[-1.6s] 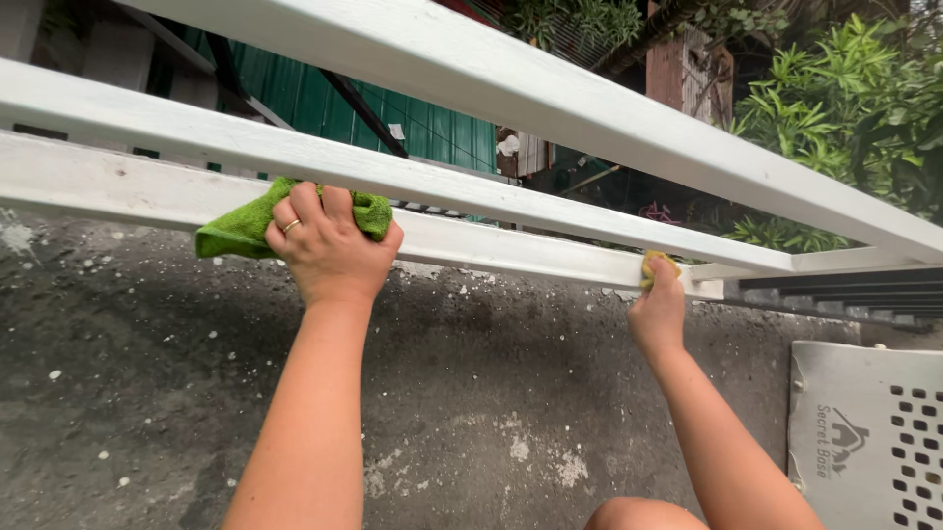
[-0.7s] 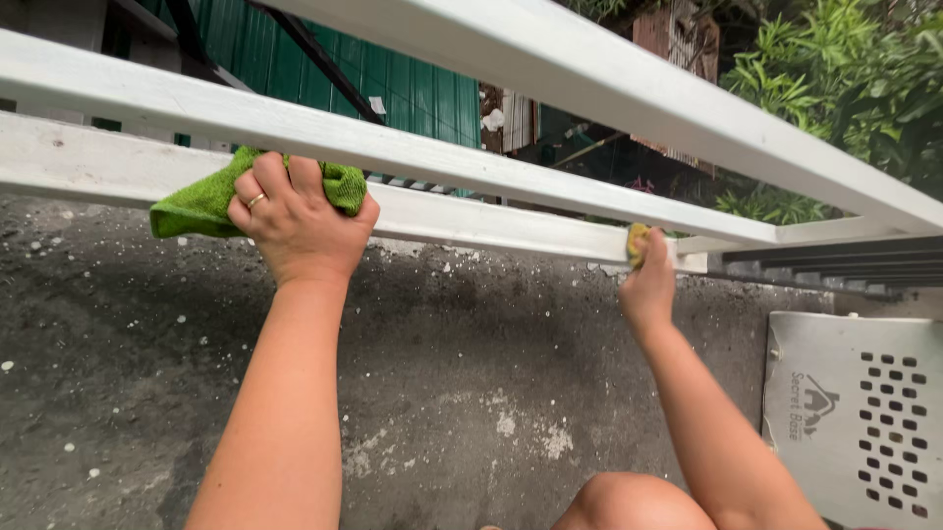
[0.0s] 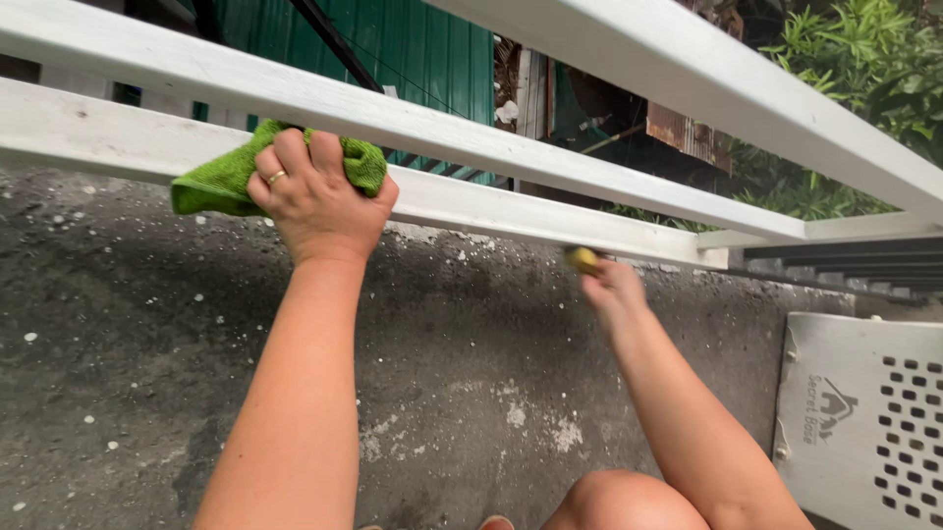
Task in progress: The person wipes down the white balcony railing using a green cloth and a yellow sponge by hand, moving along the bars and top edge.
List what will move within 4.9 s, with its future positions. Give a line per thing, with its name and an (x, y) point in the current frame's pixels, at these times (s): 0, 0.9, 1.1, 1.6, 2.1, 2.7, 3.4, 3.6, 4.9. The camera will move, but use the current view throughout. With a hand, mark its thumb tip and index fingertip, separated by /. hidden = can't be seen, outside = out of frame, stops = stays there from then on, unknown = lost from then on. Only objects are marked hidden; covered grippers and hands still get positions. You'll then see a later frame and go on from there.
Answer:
green cloth: (273, 169) (279, 168) (279, 170) (280, 170) (277, 166) (276, 168) (273, 163) (278, 161) (307, 192)
yellow sponge: (584, 261) (570, 264) (570, 264) (564, 261) (651, 270) (674, 275) (649, 270) (692, 269) (313, 174)
left hand: (382, 173)/(326, 148) (383, 172)/(336, 148) (384, 173)/(333, 137) (383, 175)/(337, 149) (385, 174)/(332, 156) (382, 170)/(332, 149) (384, 171)/(335, 154) (380, 172)/(334, 150) (328, 164)/(307, 141)
right hand: (596, 253)/(588, 249) (592, 254)/(595, 250) (590, 251)/(591, 246) (579, 249)/(585, 238) (667, 259)/(673, 255) (686, 267)/(691, 258) (675, 263)/(681, 254) (705, 261)/(702, 248) (371, 214)/(344, 199)

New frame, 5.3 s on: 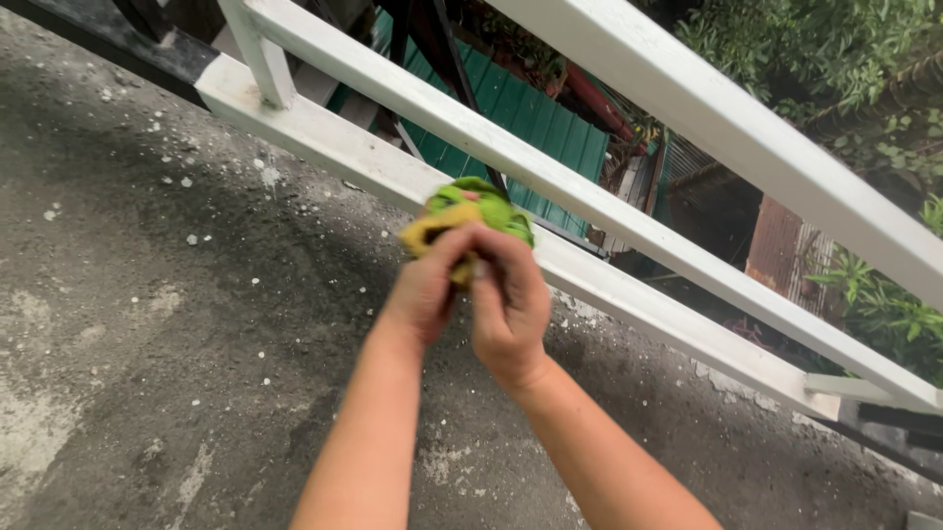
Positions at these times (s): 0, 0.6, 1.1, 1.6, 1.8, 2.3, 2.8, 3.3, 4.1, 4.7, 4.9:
green cloth: (480, 215) (535, 258) (422, 180) (575, 289) (423, 198) (422, 200) (396, 185) (554, 261) (402, 153) (704, 345) (728, 350)
yellow sponge: (445, 236) (425, 274) (308, 278) (211, 303) (214, 310) (233, 320) (281, 303) (343, 308) (364, 305) (418, 298) (421, 297)
left hand: (467, 229)/(473, 206) (426, 263)/(445, 210) (308, 269)/(325, 210) (209, 297)/(224, 235) (212, 302)/(224, 241) (229, 304)/(250, 250) (279, 291)/(300, 240) (341, 298)/(363, 253) (366, 292)/(388, 249) (425, 287)/(445, 251) (428, 289)/(451, 251)
right hand: (481, 267)/(477, 236) (551, 263)/(590, 232) (378, 198)/(369, 127) (552, 286)/(566, 225) (387, 197)/(407, 126) (403, 208)/(412, 150) (396, 206)/(400, 138) (534, 265)/(544, 220) (391, 174)/(382, 105) (702, 359)/(724, 304) (710, 353)/(734, 307)

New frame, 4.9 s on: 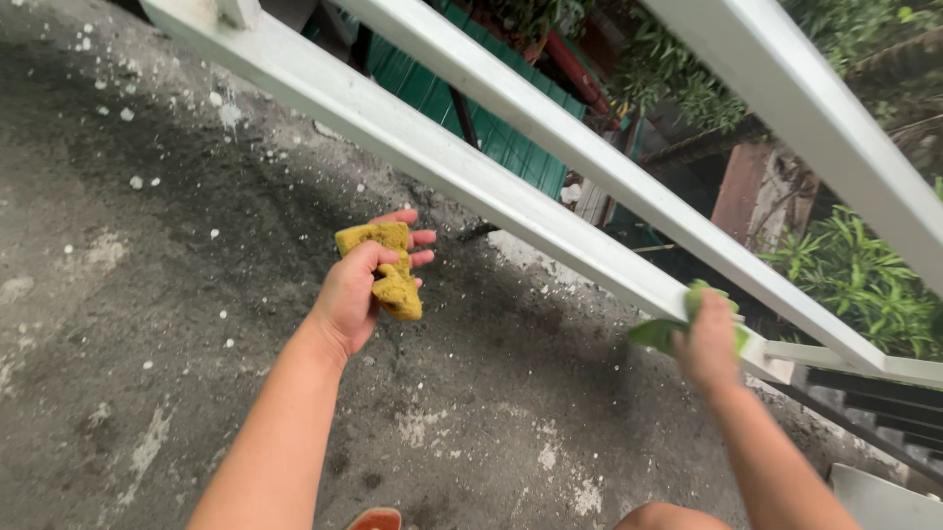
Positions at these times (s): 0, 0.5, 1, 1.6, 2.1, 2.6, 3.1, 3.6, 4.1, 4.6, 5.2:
green cloth: (690, 324) (466, 199) (584, 273) (600, 281) (418, 164) (704, 338) (611, 264) (347, 109) (399, 129) (263, 97) (370, 139)
yellow sponge: (382, 265) (404, 257) (414, 263) (424, 260) (383, 249) (448, 257) (434, 262) (291, 258) (246, 267) (244, 348) (290, 469)
left hand: (390, 256)/(416, 215) (410, 246)/(436, 208) (421, 249)/(444, 212) (435, 249)/(459, 212) (392, 239)/(414, 193) (458, 249)/(485, 212) (442, 250)/(465, 213) (294, 243)/(315, 194) (241, 249)/(264, 197) (244, 333)/(265, 278) (280, 456)/(294, 386)
right hand: (672, 326)/(699, 282) (482, 219)/(480, 160) (570, 283)/(593, 235) (597, 290)/(616, 241) (398, 172)/(414, 101) (703, 351)/(711, 305) (616, 273)/(602, 237) (334, 120)/(301, 46) (407, 59)/outside (341, 91)/outside (380, 102)/(384, 56)

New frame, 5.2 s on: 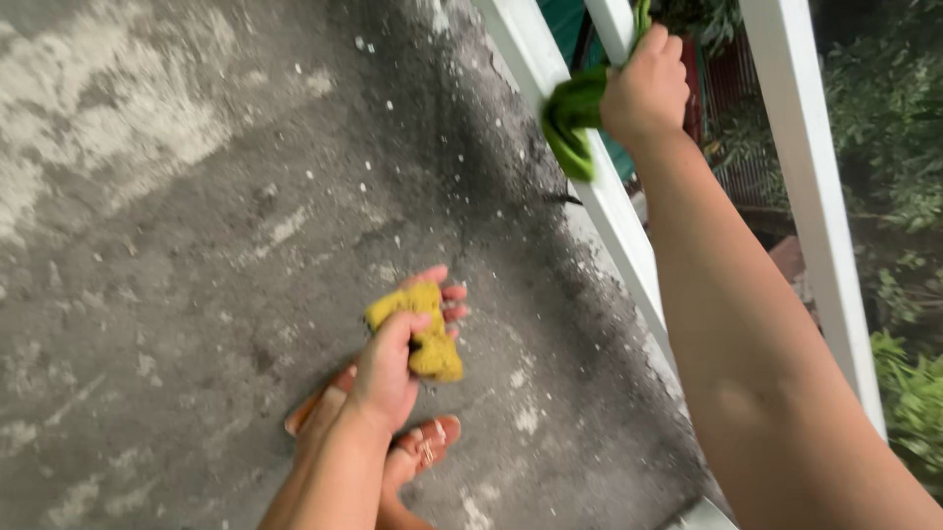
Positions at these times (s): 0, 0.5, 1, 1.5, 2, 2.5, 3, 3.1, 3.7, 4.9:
green cloth: (586, 106) (642, 205) (932, 10) outside (754, 18) outside (539, 66) (537, 68) (507, 30) (547, 86)
yellow sponge: (417, 328) (455, 331) (521, 336) (421, 311) (384, 261) (430, 248) (448, 239) (450, 244) (452, 239) (432, 246)
left hand: (421, 316)/(443, 271) (460, 324)/(472, 265) (524, 320)/(526, 264) (430, 301)/(432, 231) (380, 245)/(391, 181) (434, 237)/(438, 197) (453, 234)/(454, 198) (454, 233)/(453, 197) (455, 231)/(452, 195) (442, 241)/(439, 204)
right hand: (619, 83)/(654, 49) (647, 193)/(663, 183) outside (779, 33)/outside (732, 63)/(755, 5) outside (545, 34)/outside (548, 23)/outside (504, 55)/(500, 22) (586, 78)/(586, 46)

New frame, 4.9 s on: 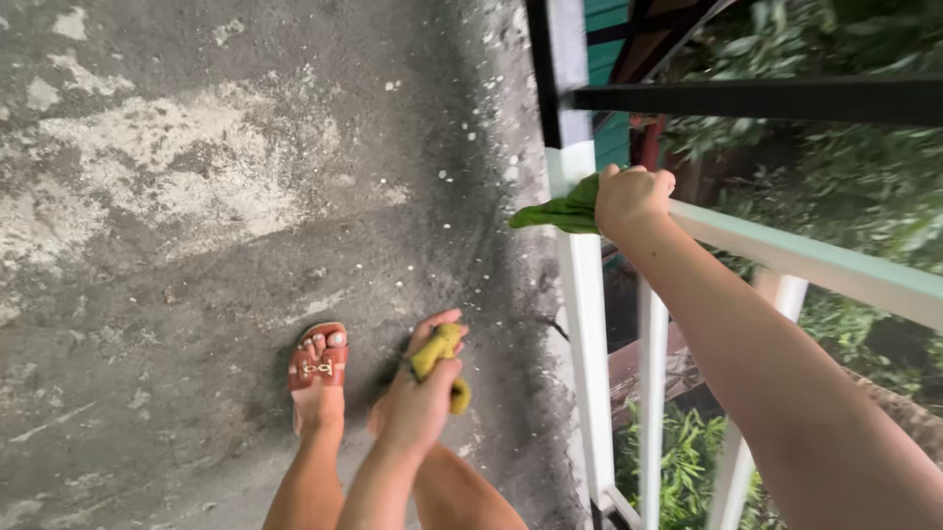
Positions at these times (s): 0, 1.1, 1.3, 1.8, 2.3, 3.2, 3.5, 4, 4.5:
green cloth: (578, 208) (651, 205) (741, 231) outside outside outside outside (759, 208) outside
yellow sponge: (439, 365) (416, 424) (440, 449) (474, 497) outside outside hidden hidden outside
left hand: (451, 364)/(455, 320) (436, 410)/(449, 347) (461, 442)/(481, 358) (516, 508)/(534, 393) outside/(505, 417) outside/(407, 475) unknown
right hand: (616, 216)/(624, 185) (716, 212)/(717, 210) (841, 240)/(840, 242) outside outside outside outside (768, 241)/(774, 208) unknown

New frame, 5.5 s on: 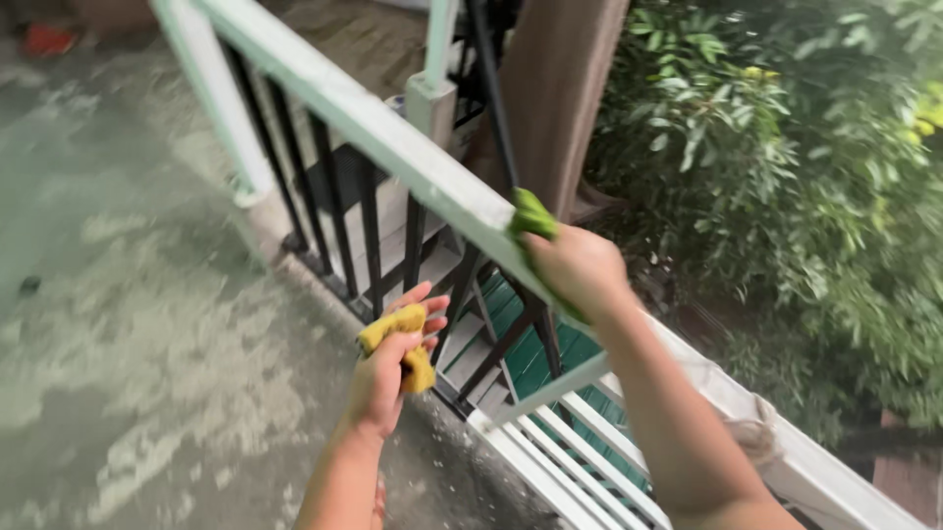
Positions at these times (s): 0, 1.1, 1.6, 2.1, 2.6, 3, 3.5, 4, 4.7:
green cloth: (542, 243) (511, 258) (659, 377) (619, 365) (555, 369) (532, 344) (498, 265) (542, 306) (527, 297)
yellow sponge: (398, 344) (417, 206) (408, 154) (414, 160) (420, 169) (421, 169) (422, 174) (432, 173) (436, 169)
left hand: (417, 335)/(429, 288) (434, 197)/(447, 181) (420, 154)/(437, 137) (419, 164)/(435, 147) (420, 178)/(438, 154) (424, 176)/(437, 153) (424, 178)/(442, 155) (431, 184)/(448, 159) (435, 179)/(452, 153)
right hand: (528, 243)/(544, 258) (503, 288)/(510, 256) (656, 392)/(674, 366) (609, 370)/(631, 355) (552, 363)/(566, 361) (540, 347)/(556, 347) (499, 270)/(538, 274) (555, 315)/(582, 320) (544, 325)/(566, 321)

